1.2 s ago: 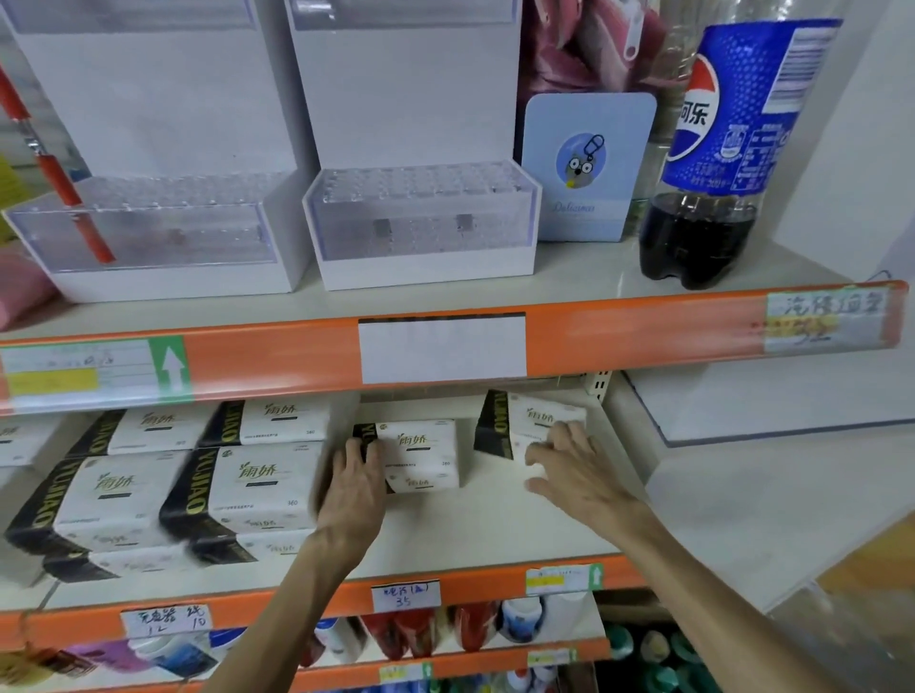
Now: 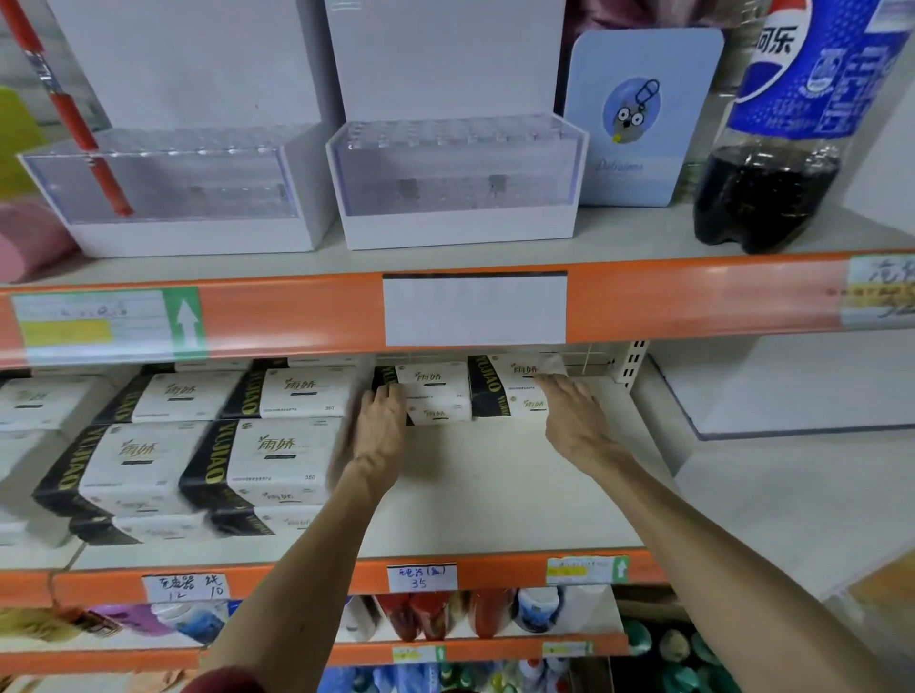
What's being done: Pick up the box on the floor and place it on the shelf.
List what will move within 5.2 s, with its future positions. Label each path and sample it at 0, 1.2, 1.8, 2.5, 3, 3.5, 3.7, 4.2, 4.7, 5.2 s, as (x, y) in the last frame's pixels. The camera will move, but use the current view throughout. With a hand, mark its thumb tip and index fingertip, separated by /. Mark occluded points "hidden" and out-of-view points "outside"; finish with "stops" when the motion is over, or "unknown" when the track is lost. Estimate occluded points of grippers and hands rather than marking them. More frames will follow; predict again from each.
white and black tissue box: hidden outside outside outside outside outside outside outside outside (422, 529)
left hand: (389, 413)/(396, 377) (420, 549)/(420, 506) outside outside outside outside outside outside outside/(424, 674) (419, 561)/(410, 491)
right hand: (566, 417)/(540, 368) (542, 543)/(545, 493) outside outside outside outside outside outside outside/(552, 683) (550, 564)/(554, 499)

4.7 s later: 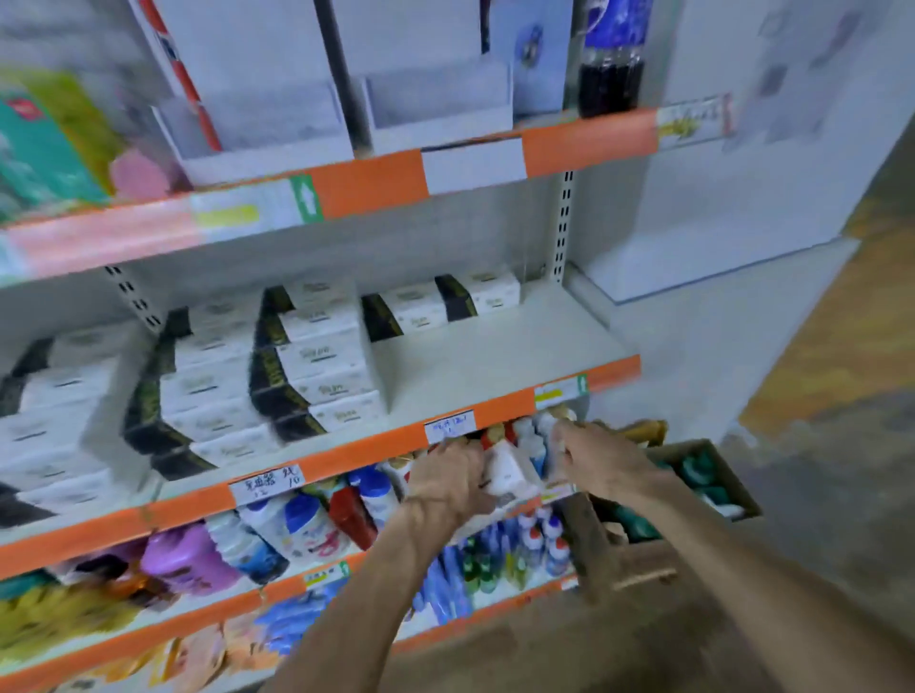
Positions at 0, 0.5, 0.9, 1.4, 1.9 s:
white and black tissue box: (493, 476) (452, 366) (430, 349) (424, 345) (422, 334)
left hand: (498, 495)/(477, 454) (457, 379)/(438, 341) (440, 361)/(435, 325) (421, 353)/(420, 319) (413, 347)/(412, 322)
right hand: (560, 445)/(557, 435) (540, 355)/(532, 322) (530, 318)/(528, 285) (507, 305)/(495, 269) (512, 305)/(501, 274)

